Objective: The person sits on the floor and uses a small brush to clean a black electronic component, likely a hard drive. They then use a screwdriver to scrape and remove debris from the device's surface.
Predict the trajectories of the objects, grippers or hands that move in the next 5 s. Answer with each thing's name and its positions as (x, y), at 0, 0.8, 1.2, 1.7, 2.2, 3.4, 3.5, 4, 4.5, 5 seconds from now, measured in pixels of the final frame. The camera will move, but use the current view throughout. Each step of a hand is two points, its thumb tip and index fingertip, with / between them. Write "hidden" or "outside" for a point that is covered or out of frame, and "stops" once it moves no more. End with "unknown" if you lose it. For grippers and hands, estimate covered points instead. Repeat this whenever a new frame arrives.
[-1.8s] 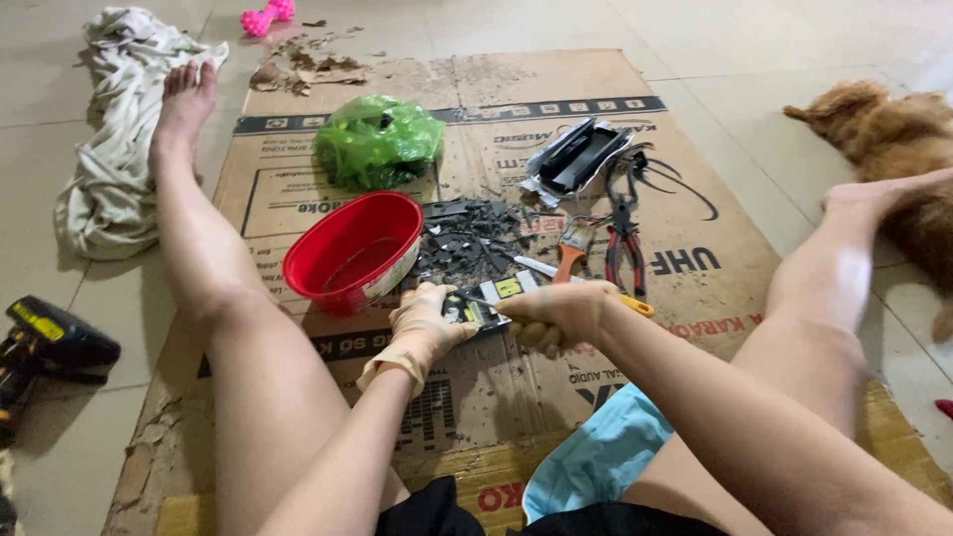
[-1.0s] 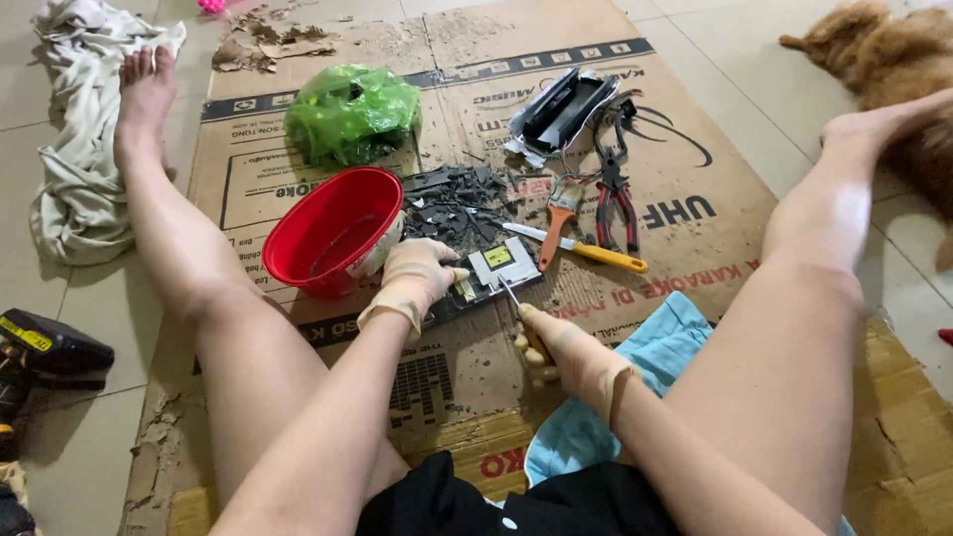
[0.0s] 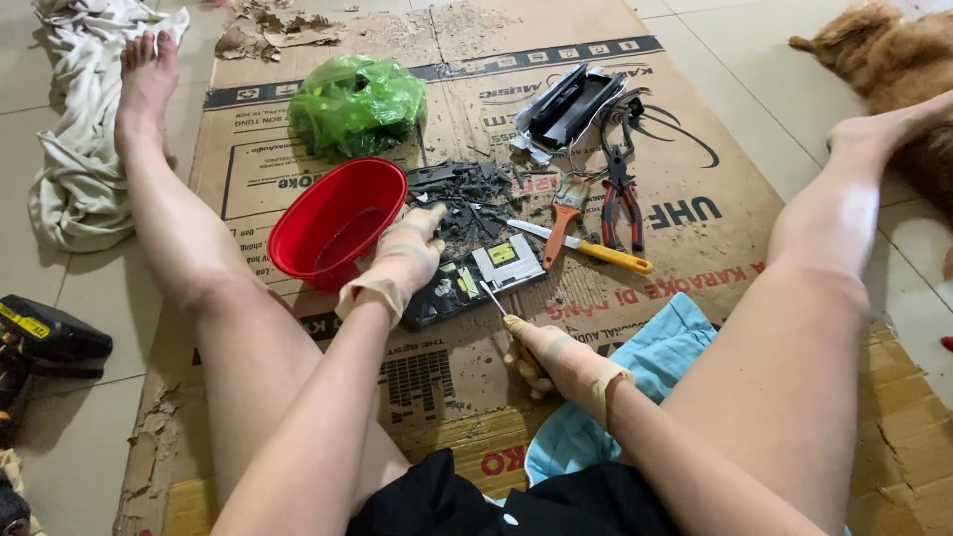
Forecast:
screwdriver with metal shaft: (508, 317) (498, 297) (484, 300) (475, 309) (499, 300) (509, 307) (511, 308) (504, 293) (493, 310) (479, 321)
left hand: (442, 232)/(443, 213) (438, 313)/(419, 270) (438, 320)/(418, 274) (436, 319)/(417, 274) (437, 314)/(414, 269) (443, 318)/(417, 271) stops
right hand: (507, 320)/(513, 362) (498, 305)/(509, 315) (475, 295)/(504, 322) (480, 319)/(490, 346) (496, 318)/(533, 317) (503, 318)/(516, 314) (511, 313)/(517, 309) (510, 304)/(511, 292) (492, 324)/(513, 321) (473, 334)/(498, 345)

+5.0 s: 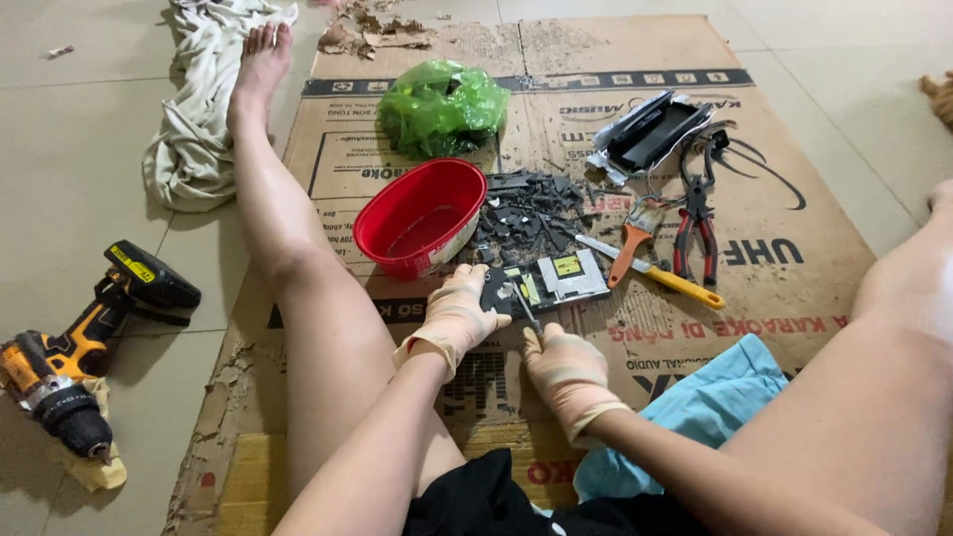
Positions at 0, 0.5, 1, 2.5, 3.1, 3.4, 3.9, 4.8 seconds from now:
screwdriver with metal shaft: (535, 325) (562, 280) (555, 277) (550, 292) (529, 314) (529, 324) (535, 326) (535, 329)
flat black and silver electronic component with yellow labels: (542, 284) (535, 289) (541, 293) (535, 304) (530, 287) (535, 286) (542, 287) (544, 284)
left hand: (501, 316)/(481, 272) (501, 321)/(479, 273) (502, 322)/(477, 277) (496, 332)/(478, 282) (492, 324)/(469, 271) (495, 318)/(473, 270) (506, 306)/(515, 277) (522, 298)/(520, 289)
right hand: (528, 336)/(550, 351) (565, 298)/(576, 283) (559, 288)/(572, 268) (556, 306)/(573, 281) (532, 324)/(545, 353) (527, 329)/(536, 359) (525, 331)/(538, 355) (529, 334)/(541, 363)

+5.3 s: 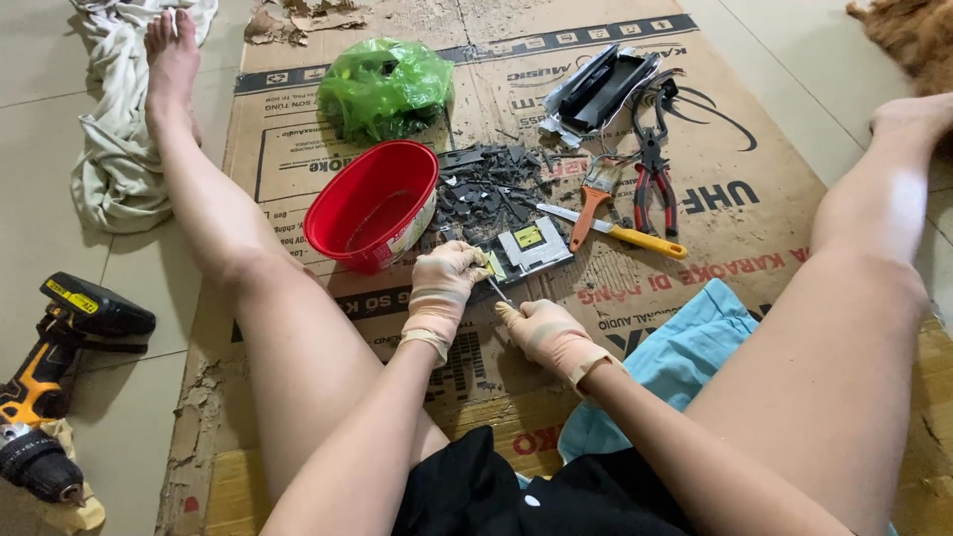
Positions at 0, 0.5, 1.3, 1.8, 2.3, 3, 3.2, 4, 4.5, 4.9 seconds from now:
screwdriver with metal shaft: (508, 304) (509, 303) (511, 303) (511, 300) (529, 287) (519, 301) (517, 301) (519, 302) (519, 310) (535, 282)
left hand: (490, 274)/(483, 268) (483, 269)/(471, 264) (494, 210)/(485, 205) (485, 260)/(458, 254) (465, 297)/(442, 252) (473, 301)/(443, 253) stops
right hand: (503, 312)/(519, 341) (503, 312)/(519, 339) (506, 311)/(521, 340) (506, 315)/(520, 333) (526, 296)/(531, 304) (520, 320)/(523, 324) (520, 319)/(524, 323) (520, 321)/(525, 328) (519, 314)/(536, 325) (539, 296)/(546, 289)

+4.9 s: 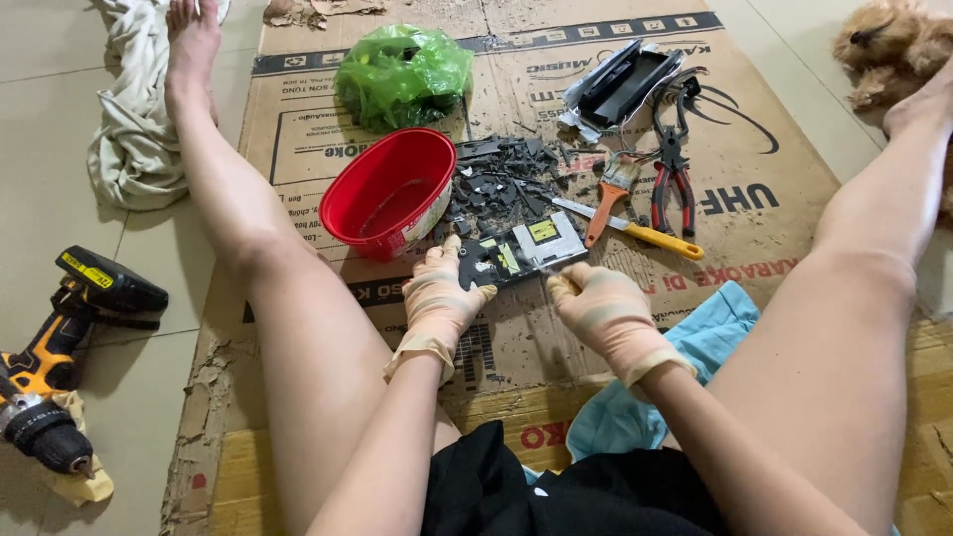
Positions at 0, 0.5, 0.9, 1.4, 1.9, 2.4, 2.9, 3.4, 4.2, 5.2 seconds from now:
screwdriver with metal shaft: (548, 272) (544, 279) (526, 266) (539, 296) (552, 293) (545, 299) stops
left hand: (487, 288)/(455, 239) (477, 292)/(452, 242) (483, 297)/(452, 242) (492, 291)/(457, 236) (487, 261)/(486, 252) (489, 292)/(493, 240) (498, 294)/(493, 240) (500, 294)/(490, 253) (503, 296)/(496, 260) (506, 279)/(492, 260)
right hand: (551, 287)/(558, 280) (543, 287)/(554, 289) (529, 274)/(543, 281) (540, 305)/(547, 299) (556, 304)/(558, 301) (550, 310)/(551, 307) (555, 307)/(557, 308) (555, 312)/(556, 313) stops

